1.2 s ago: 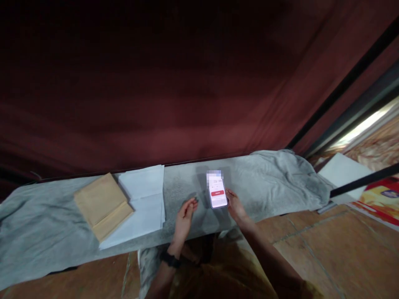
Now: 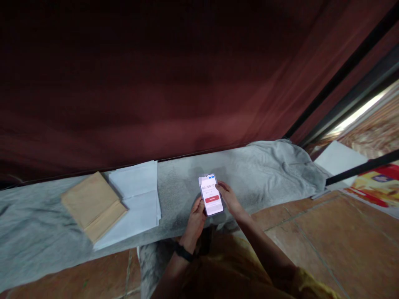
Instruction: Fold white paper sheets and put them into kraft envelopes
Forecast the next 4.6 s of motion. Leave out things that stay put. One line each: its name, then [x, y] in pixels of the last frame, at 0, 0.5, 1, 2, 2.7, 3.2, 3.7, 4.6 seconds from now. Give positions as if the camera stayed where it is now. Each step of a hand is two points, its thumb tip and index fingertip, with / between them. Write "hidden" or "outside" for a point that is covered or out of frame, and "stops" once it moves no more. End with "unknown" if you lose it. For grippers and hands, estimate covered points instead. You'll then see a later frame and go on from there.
smartphone: [211, 195] [212, 196] [212, 195] [230, 183] [254, 170] [256, 171] [257, 170] [258, 174]
right hand: [216, 185]/[214, 184] [213, 187]/[212, 183] [215, 187]/[213, 182] [236, 183]/[232, 184] [258, 171]/[257, 172] [262, 173]/[259, 172] [264, 173]/[260, 172] [255, 177]/[257, 171]

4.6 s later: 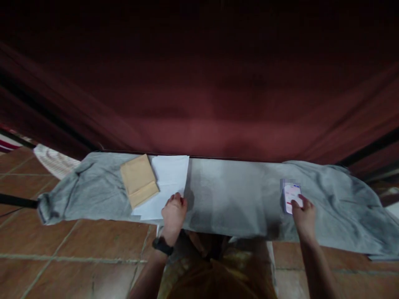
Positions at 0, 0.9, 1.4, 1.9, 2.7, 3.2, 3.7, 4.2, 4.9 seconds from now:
white paper sheet: [171, 184] [223, 192] stops
left hand: [182, 200]/[181, 199] [223, 209]/[220, 194] [217, 199]/[215, 187] [224, 182]/[225, 171] [208, 177]/[204, 168] [218, 206]/[216, 192] [208, 223]/[209, 208] [202, 221]/[211, 211] [219, 213]/[220, 200]
right hand: [289, 200]/[292, 195] [240, 195]/[239, 188] [226, 199]/[228, 187] [224, 178]/[222, 171] [232, 172]/[236, 165] [228, 204]/[229, 191] [244, 209]/[240, 196] [248, 210]/[240, 198] [220, 206]/[219, 195]

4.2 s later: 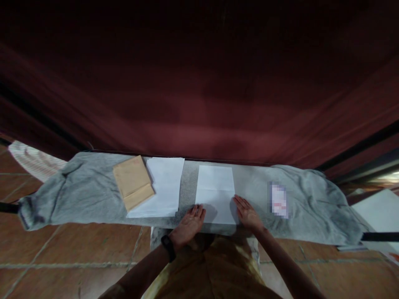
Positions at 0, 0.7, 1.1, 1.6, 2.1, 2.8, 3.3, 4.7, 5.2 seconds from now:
left hand: [197, 222]/[206, 212] [213, 214]/[214, 202] [215, 221]/[213, 204] [216, 221]/[213, 204] [216, 221]/[215, 205] [208, 207]/[207, 193] [223, 200]/[222, 188] [214, 190]/[215, 179] [205, 217]/[204, 202]
right hand: [240, 211]/[233, 199] [215, 208]/[213, 197] [223, 209]/[227, 197] [219, 209]/[219, 198] [220, 210]/[221, 198] [220, 210]/[223, 197] [224, 211]/[225, 198] [219, 188]/[218, 179] [235, 206]/[232, 195]

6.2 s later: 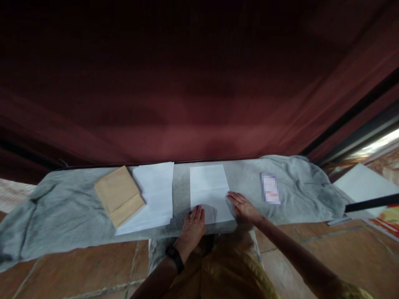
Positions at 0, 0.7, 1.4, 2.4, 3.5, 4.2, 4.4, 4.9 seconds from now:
white paper sheet: [210, 192] [211, 192] [211, 200] [210, 194] stops
left hand: [200, 224]/[204, 211] [203, 221]/[210, 211] [200, 224]/[202, 209] [193, 204]/[188, 193] [192, 206]/[189, 191] [212, 199]/[209, 189] [217, 198]/[212, 187] [207, 197]/[201, 186]
right hand: [238, 208]/[227, 198] [231, 199]/[229, 195] [232, 210]/[226, 205] [230, 199]/[229, 193] [205, 202]/[203, 193] [212, 201]/[209, 189] [213, 202]/[209, 189] [213, 197]/[213, 186]

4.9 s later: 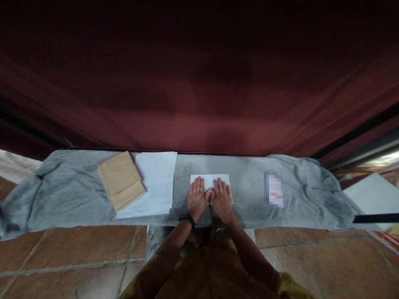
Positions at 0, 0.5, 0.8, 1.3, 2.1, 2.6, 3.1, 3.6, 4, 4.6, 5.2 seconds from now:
left hand: [208, 191]/[203, 180] [202, 193]/[195, 181] [202, 193]/[195, 181] [200, 193]/[195, 181] [205, 188]/[203, 178] [205, 188]/[202, 178] [199, 190]/[193, 179] [205, 195]/[202, 183] [209, 202]/[208, 189] [214, 198]/[211, 186] [210, 188]/[211, 176]
right hand: [214, 192]/[215, 181] [226, 193]/[232, 184] [209, 190]/[210, 181] [215, 185]/[215, 175] [214, 184]/[215, 176] [212, 186]/[213, 176] [224, 189]/[228, 179] [224, 193]/[227, 182] [213, 201]/[214, 189] [223, 202]/[227, 189] [215, 191]/[217, 181]

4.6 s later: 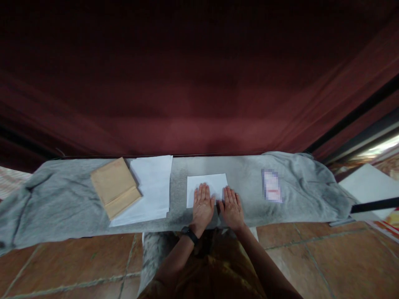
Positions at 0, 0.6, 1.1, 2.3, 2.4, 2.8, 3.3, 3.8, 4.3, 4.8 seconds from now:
left hand: [212, 198]/[208, 186] [207, 189]/[207, 177] [209, 188]/[206, 178] [214, 215]/[213, 204] [215, 215]/[213, 204] [216, 216]/[215, 201] [208, 208]/[212, 199] [207, 187]/[206, 176] [193, 198]/[187, 188] [195, 197]/[189, 189]
right hand: [221, 202]/[225, 189] [213, 192]/[213, 182] [216, 184]/[220, 175] [207, 198]/[203, 189] [205, 197]/[203, 188] [206, 184]/[205, 175] [215, 214]/[210, 202] [217, 207]/[217, 194] [221, 205]/[228, 192] [216, 210]/[219, 196]

